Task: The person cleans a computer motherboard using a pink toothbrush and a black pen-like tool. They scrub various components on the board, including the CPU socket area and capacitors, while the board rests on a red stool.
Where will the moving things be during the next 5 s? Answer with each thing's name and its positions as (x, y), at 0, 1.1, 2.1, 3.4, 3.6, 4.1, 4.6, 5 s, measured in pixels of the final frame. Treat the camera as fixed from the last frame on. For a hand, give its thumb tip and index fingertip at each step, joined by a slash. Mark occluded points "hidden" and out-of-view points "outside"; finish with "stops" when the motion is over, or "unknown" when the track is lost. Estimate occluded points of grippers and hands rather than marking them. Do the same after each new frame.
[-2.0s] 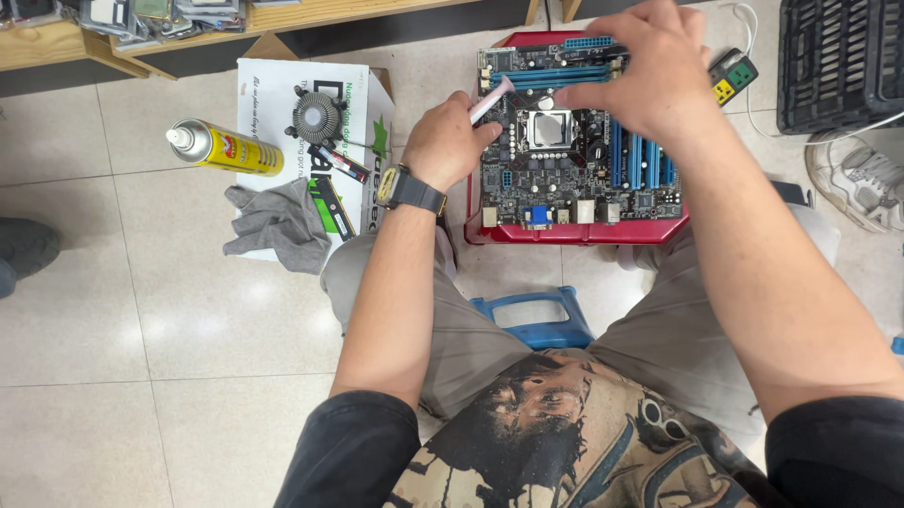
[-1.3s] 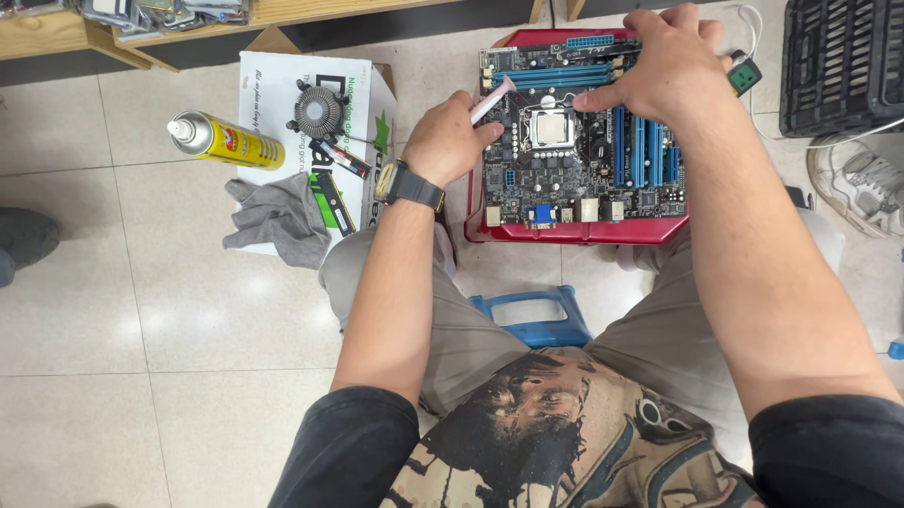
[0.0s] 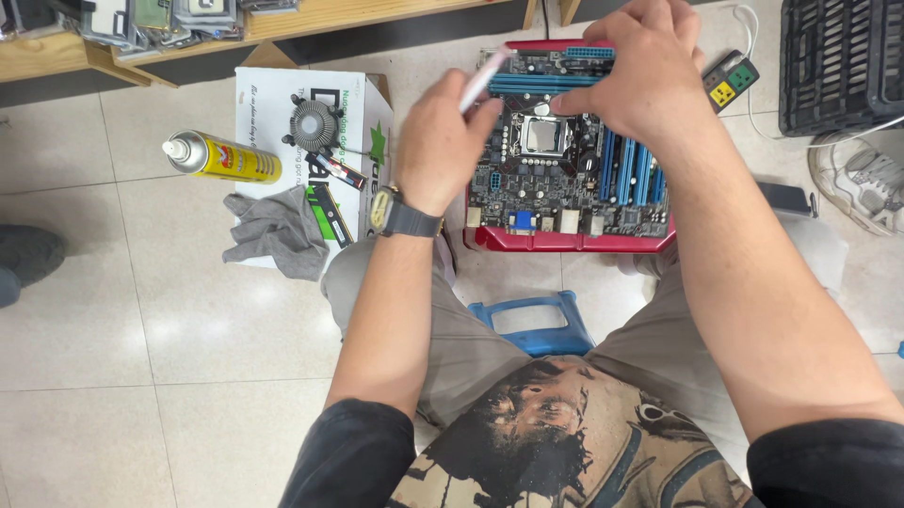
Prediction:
pink toothbrush: (465, 102) (504, 111) stops
black tweezers: hidden hidden (655, 43) (592, 56) (594, 56) (588, 58) (576, 49) (582, 54)
left hand: (498, 104)/(483, 106) (565, 97)/(538, 106) (561, 89)/(550, 94) (557, 89)/(539, 110) (558, 89)/(544, 101) (557, 90)/(536, 111) (558, 89)/(527, 118) (556, 90)/(524, 119)
right hand: (551, 104)/(591, 34) (636, 77)/(645, 73) (645, 60)/(642, 35) (583, 76)/(581, 58) (583, 75)/(580, 57) (583, 80)/(577, 58) (575, 74)/(566, 53) (580, 78)/(574, 63)

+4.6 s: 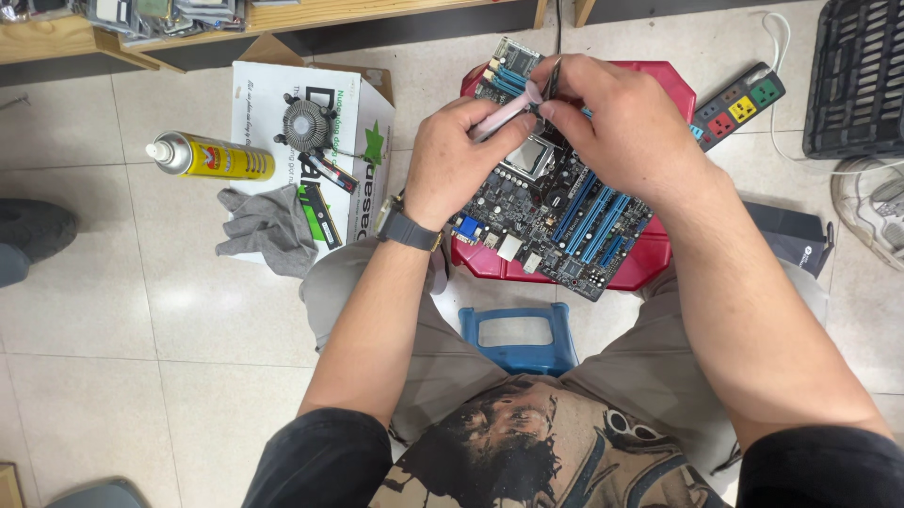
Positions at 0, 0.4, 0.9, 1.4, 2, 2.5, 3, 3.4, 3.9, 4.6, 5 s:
pink toothbrush: (477, 133) (477, 135) (475, 134) (466, 124) (436, 109) stops
black tweezers: (552, 82) (559, 88) (565, 88) (587, 95) (585, 96) (571, 110) (578, 107) (579, 102) (557, 101) (552, 96) (552, 92)
left hand: (532, 123)/(499, 150) (530, 124)/(497, 151) (527, 121)/(513, 138) (506, 107)/(498, 135) (465, 89)/(451, 114) (466, 88)/(451, 112) (465, 88)/(449, 115) stops
right hand: (551, 108)/(542, 85) (555, 112)/(550, 96) (564, 106)/(560, 90) (570, 111)/(577, 100) (565, 110)/(581, 107) (553, 119)/(572, 118) (564, 116)/(589, 120) (572, 122)/(565, 101) (554, 120)/(542, 102) (549, 115)/(538, 98) (552, 112)/(535, 93)

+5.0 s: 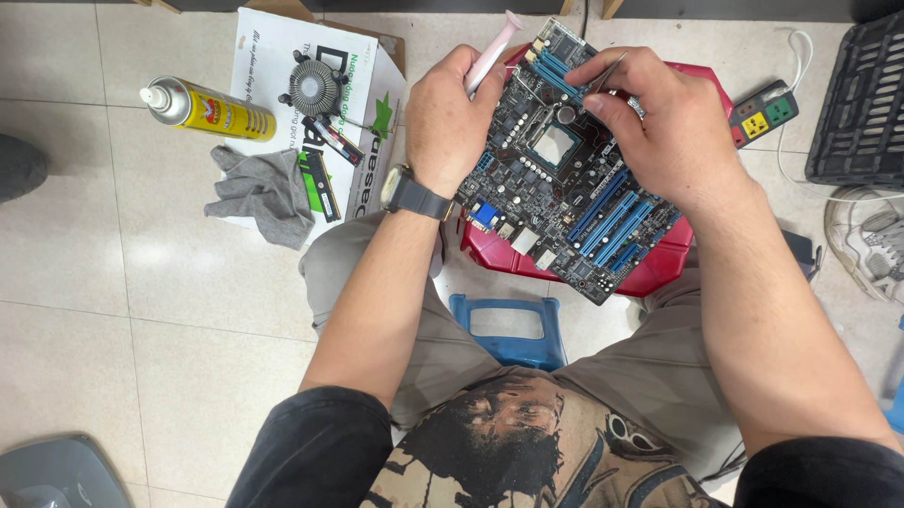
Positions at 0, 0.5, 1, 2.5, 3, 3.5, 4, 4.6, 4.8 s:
pink toothbrush: (469, 85) (469, 85) (470, 85) (503, 97) (527, 114) (516, 111) (473, 87) (475, 97) (477, 98)
black tweezers: (599, 82) (598, 83) (654, 65) (709, 89) hidden hidden hidden hidden hidden
silver coin cell battery: (565, 114) (565, 112) (598, 101) (661, 123) stops
left hand: (498, 67)/(478, 94) (499, 67)/(480, 91) (501, 68)/(482, 91) (550, 85)/(537, 96) (575, 109)/(566, 108) (562, 109)/(573, 91) (519, 93)/(492, 74) (522, 98)/(512, 79) (521, 94)/(515, 79)
right hand: (595, 102)/(582, 80) (593, 102)/(585, 89) (635, 79)/(642, 71) (688, 104)/(702, 76) (712, 93)/(683, 73) (601, 125)/(598, 82) (596, 128)/(590, 108) (605, 148)/(610, 127) (602, 148)/(616, 137)

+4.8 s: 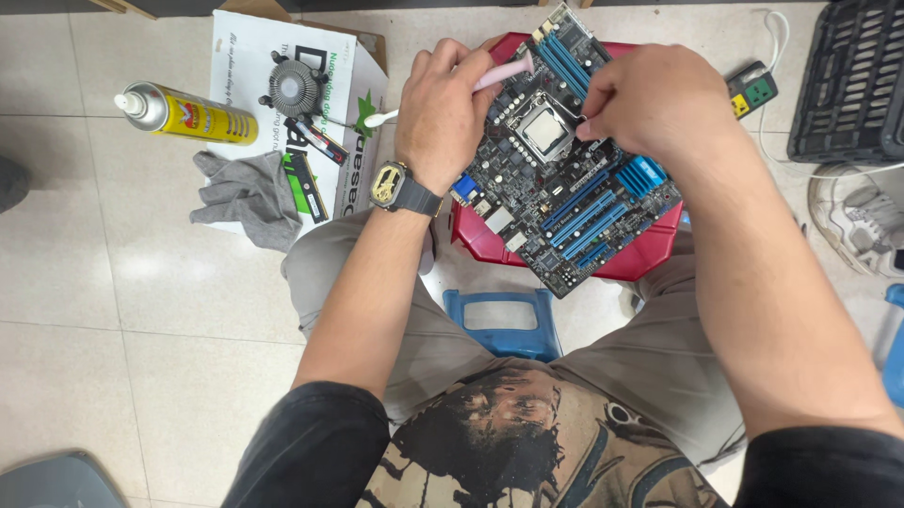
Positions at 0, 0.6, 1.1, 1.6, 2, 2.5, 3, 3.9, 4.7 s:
black and blue computer motherboard: (557, 150) (554, 150) (560, 153) (560, 154) (562, 153) (570, 162) (574, 159) (572, 159) (580, 159)
pink toothbrush: (455, 90) (453, 92) (456, 90) (455, 91) (458, 88) (460, 84) (486, 94) (584, 163) (536, 117)
left hand: (498, 85)/(492, 70) (498, 81)/(486, 75) (501, 83)/(495, 64) (498, 87)/(497, 54) (501, 86)/(501, 52) (509, 80)/(496, 72) (524, 91)/(536, 77) (619, 173)/(633, 154) (587, 124)/(589, 87)
right hand: (581, 136)/(594, 124) (579, 132)/(604, 83) (577, 128)/(619, 81) (581, 131)/(621, 89) (588, 122)/(625, 84) (722, 89)/(729, 96) (671, 127)/(647, 106) (812, 86)/(832, 23) (744, 116)/(756, 125)

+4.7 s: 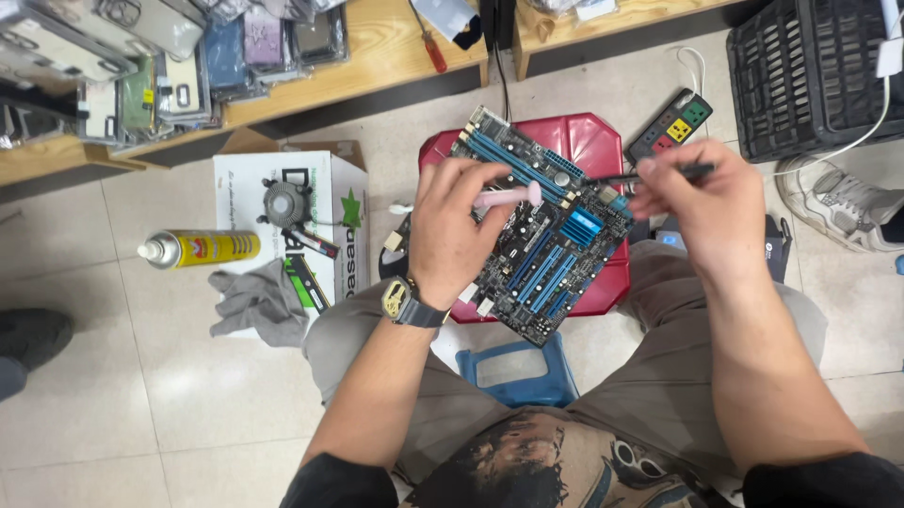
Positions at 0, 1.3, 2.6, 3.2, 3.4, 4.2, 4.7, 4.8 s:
pink toothbrush: (469, 202) (419, 182) (407, 221) (475, 233) (471, 231) (515, 180) stops
black tweezers: (657, 174) (645, 186) (578, 271) (644, 238) (638, 238) (677, 235) (654, 244) (621, 253)
silver coin cell battery: (561, 179) (561, 179) (518, 260) hidden hidden (520, 257) stops
left hand: (512, 198)/(505, 171) (457, 173)/(446, 164) (452, 217)/(425, 202) (515, 248)/(515, 238) (517, 250)/(511, 237) (525, 204)/(549, 176) (517, 247)/(466, 188) (521, 249)/(467, 187)
right hand: (641, 163)/(653, 168) (644, 175)/(656, 175) (571, 264)/(578, 266) (641, 226)/(651, 227) (638, 232)/(642, 226) (681, 227)/(681, 226) (664, 228)/(646, 231) (629, 234)/(622, 236)

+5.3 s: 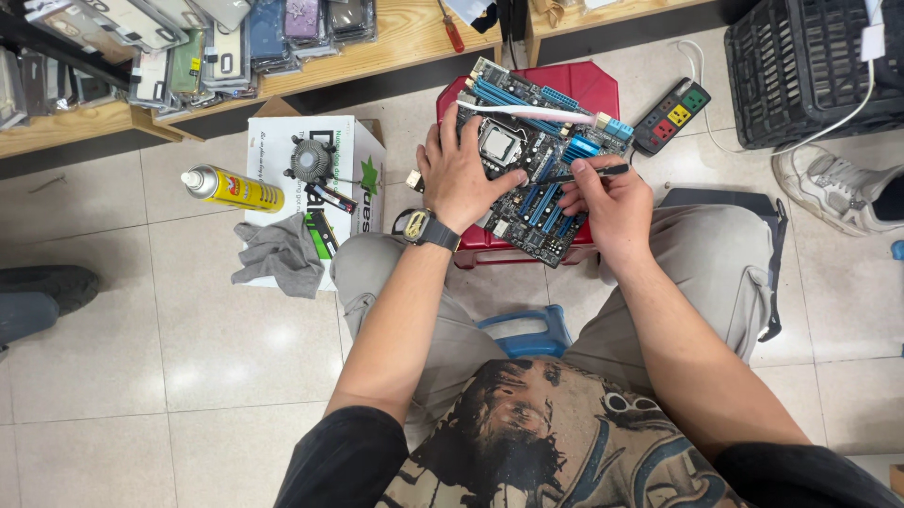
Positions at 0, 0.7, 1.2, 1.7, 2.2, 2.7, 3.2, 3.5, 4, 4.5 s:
left hand: (525, 174)/(479, 120) (505, 162)/(486, 129) (506, 160)/(490, 136) (507, 161)/(494, 138) (517, 171)/(509, 172) stops
right hand: (581, 162)/(578, 168) (586, 161)/(582, 164) (581, 162)/(578, 167) (585, 161)/(582, 164) (582, 164)/(576, 167) (580, 163)/(577, 166) (580, 158)/(576, 163) (578, 159)/(573, 164) (563, 165)/(560, 172) (556, 173)/(556, 177)

